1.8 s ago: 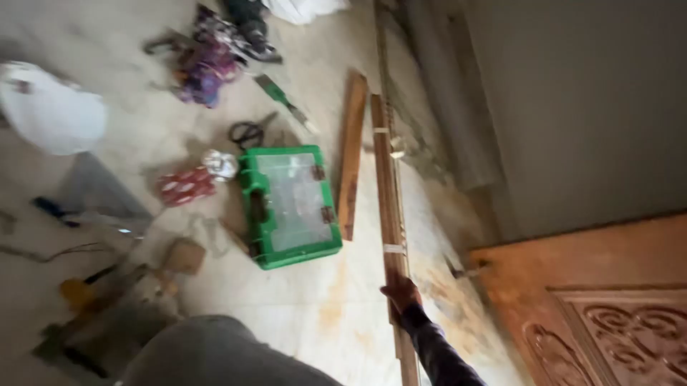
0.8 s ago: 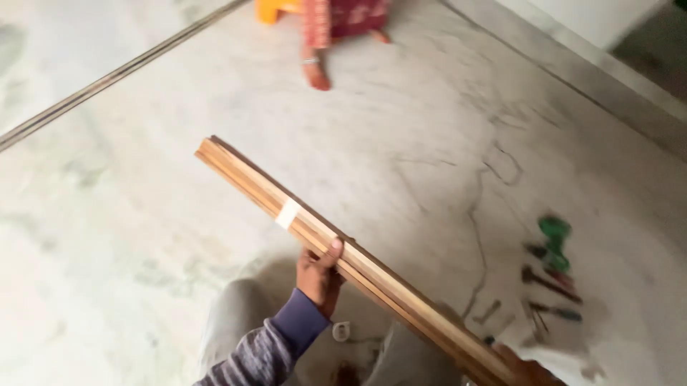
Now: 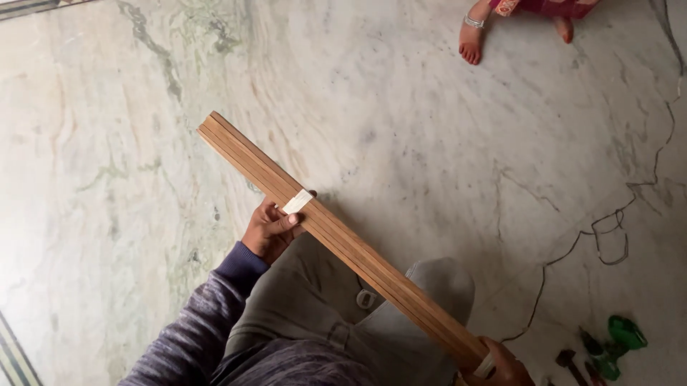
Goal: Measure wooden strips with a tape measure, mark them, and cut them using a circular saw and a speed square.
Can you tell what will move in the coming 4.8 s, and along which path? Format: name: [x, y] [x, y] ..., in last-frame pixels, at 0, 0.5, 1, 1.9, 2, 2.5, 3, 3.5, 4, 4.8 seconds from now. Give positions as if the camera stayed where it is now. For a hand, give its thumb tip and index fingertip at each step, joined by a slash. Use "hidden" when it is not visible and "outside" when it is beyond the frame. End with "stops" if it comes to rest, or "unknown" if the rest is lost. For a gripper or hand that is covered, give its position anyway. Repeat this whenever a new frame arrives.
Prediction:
bundle of wooden strips: [370, 268] [392, 279] [388, 274] [387, 275] [387, 275] [385, 276] [384, 250] [392, 220] [409, 338] [381, 242]
strip of white masking tape: [297, 202] [297, 188] [298, 182] [297, 186] [296, 184] [297, 183] [315, 186] [331, 183] [300, 288] [365, 317]
strip of white masking tape: [485, 366] [473, 356] [463, 362] [467, 363] [465, 362] [461, 364] hidden hidden hidden hidden
left hand: [296, 216]/[298, 188] [291, 198]/[260, 174] [288, 194]/[259, 167] [290, 195]/[267, 176] [290, 194]/[274, 183] [289, 192]/[292, 194] [286, 196]/[292, 200] [279, 190]/[284, 198] [265, 190]/[262, 193] [364, 229]/[365, 225]
right hand: [463, 367]/[473, 335] [460, 353]/[482, 332] [450, 351]/[474, 337] [458, 348]/[478, 337] [458, 346]/[478, 336] [454, 346]/[473, 340] [442, 344]/[459, 299] [434, 284]/[441, 259] [440, 367]/[439, 337] [386, 275]/[401, 248]

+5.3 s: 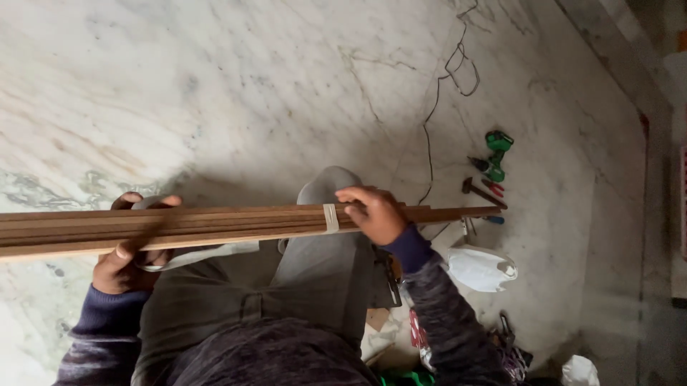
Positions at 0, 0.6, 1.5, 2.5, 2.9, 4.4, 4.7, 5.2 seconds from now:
bundle of wooden strips: [301, 220] [297, 203] [284, 202] [290, 207] [281, 202] [271, 207] [269, 200] [272, 198]
strip of white masking tape: [204, 254] [204, 263] [198, 254] [200, 254] [190, 246] [153, 259] [149, 257] [140, 254]
strip of white masking tape: [331, 219] [332, 201] [329, 198] [339, 201] [329, 196] [319, 194] [315, 191] [326, 195]
left hand: [126, 245]/[135, 201] [140, 204]/[140, 206] [144, 203]/[131, 210] [155, 214]/[156, 212] [94, 235]/[105, 192] [102, 241]/[110, 233] [98, 229]/[99, 226] [105, 232]/[107, 225]
right hand: [349, 204]/[342, 191] [336, 210]/[332, 186] [332, 195]/[334, 195] [346, 194]/[346, 185] [351, 186]/[361, 173] [462, 172]/[465, 180] [327, 190]/[330, 164] [318, 190]/[319, 186]

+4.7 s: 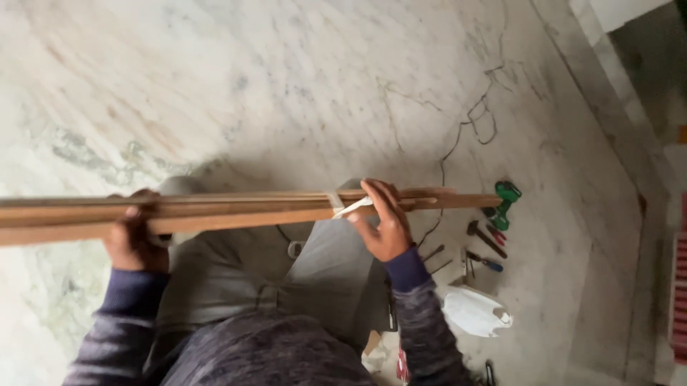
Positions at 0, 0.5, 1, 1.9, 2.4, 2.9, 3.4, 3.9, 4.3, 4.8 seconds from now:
bundle of wooden strips: [301, 208] [302, 206] [291, 201] [282, 201] [283, 200] [281, 221] [165, 207] [84, 237] [116, 217] [118, 224]
strip of white masking tape: [173, 245] [168, 241] [161, 236] [157, 240] [186, 221] [227, 196] [159, 221] [145, 239] [114, 268] [73, 285]
strip of white masking tape: [347, 206] [353, 211] [332, 197] [327, 198] [321, 192] [377, 144] [329, 192] [177, 182] [153, 166] [144, 172]
strip of white masking tape: [3, 250] [2, 245] [2, 240] outside outside outside outside outside outside outside
left hand: [134, 211]/[133, 208] [141, 215]/[142, 208] [130, 212]/[144, 203] [127, 213]/[141, 200] [133, 227]/[121, 215] [154, 252]/[125, 210] [62, 166]/[94, 161] [50, 190]/[41, 201] [69, 287]/[44, 279] outside
right hand: [358, 207]/[365, 183] [346, 205]/[348, 202] [367, 202]/[370, 193] [342, 202]/[348, 195] [328, 189]/[333, 174] [386, 149]/[390, 143] [332, 187]/[336, 168] [173, 171]/[166, 155] [156, 168]/[146, 166] [151, 172]/[141, 167]

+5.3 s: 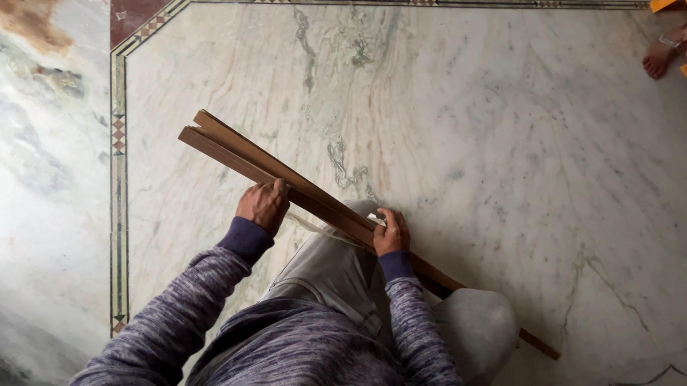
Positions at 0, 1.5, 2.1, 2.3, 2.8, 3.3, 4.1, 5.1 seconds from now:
bundle of wooden strips: [354, 227] [385, 182] [391, 177] stops
strip of white masking tape: [317, 228] [282, 266] [284, 232] [285, 212] [344, 209] [374, 203] [374, 206] [375, 214]
strip of white masking tape: [379, 220] [413, 177] [366, 188] [306, 236] [386, 205] [383, 207] [398, 220] [379, 215]
strip of white masking tape: hidden [239, 253] [260, 222] [284, 190] [326, 199] hidden hidden hidden
left hand: [284, 193]/[279, 191] [239, 252]/[241, 256] [257, 206]/[259, 210] [276, 187]/[281, 190] [320, 197]/[321, 199] [365, 200]/[365, 202] [370, 194]/[376, 191] [374, 212]/[376, 200]
right hand: [383, 223]/[381, 210] [414, 186]/[415, 173] [360, 185]/[362, 173] [296, 228]/[295, 206] [392, 199]/[382, 190] [383, 209]/[389, 199] [388, 207]/[388, 202] [369, 215]/[381, 204]

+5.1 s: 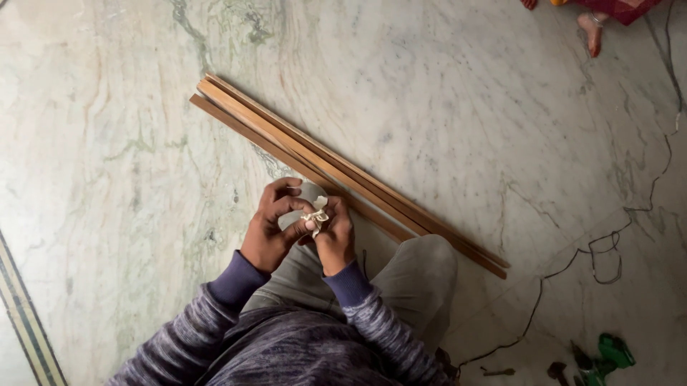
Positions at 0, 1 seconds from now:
left hand: [313, 219]/[311, 206] [303, 232]/[315, 219]
right hand: [310, 219]/[317, 204] [326, 220]/[305, 218]

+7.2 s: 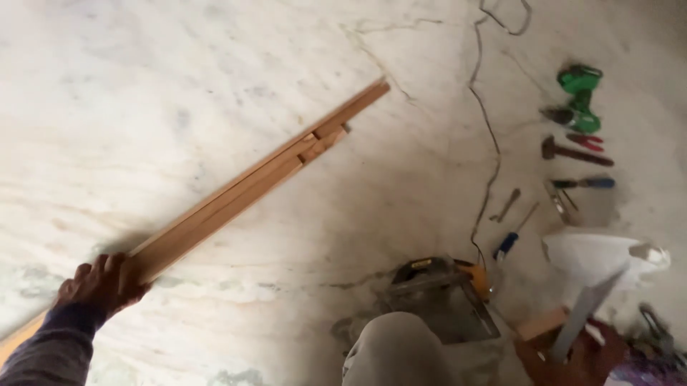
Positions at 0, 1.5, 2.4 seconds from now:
bundle of wooden strips: [182, 234] [87, 233] [87, 233]
white and blue tape measure: hidden [328, 264] [102, 258]
grey metal speed square: [585, 309] [289, 191] hidden
small brown wooden block: [540, 324] [272, 222] hidden
left hand: [150, 286]/[124, 252] outside outside
right hand: [497, 338]/[529, 303] [330, 221]/[317, 203] [129, 248]/[122, 235]

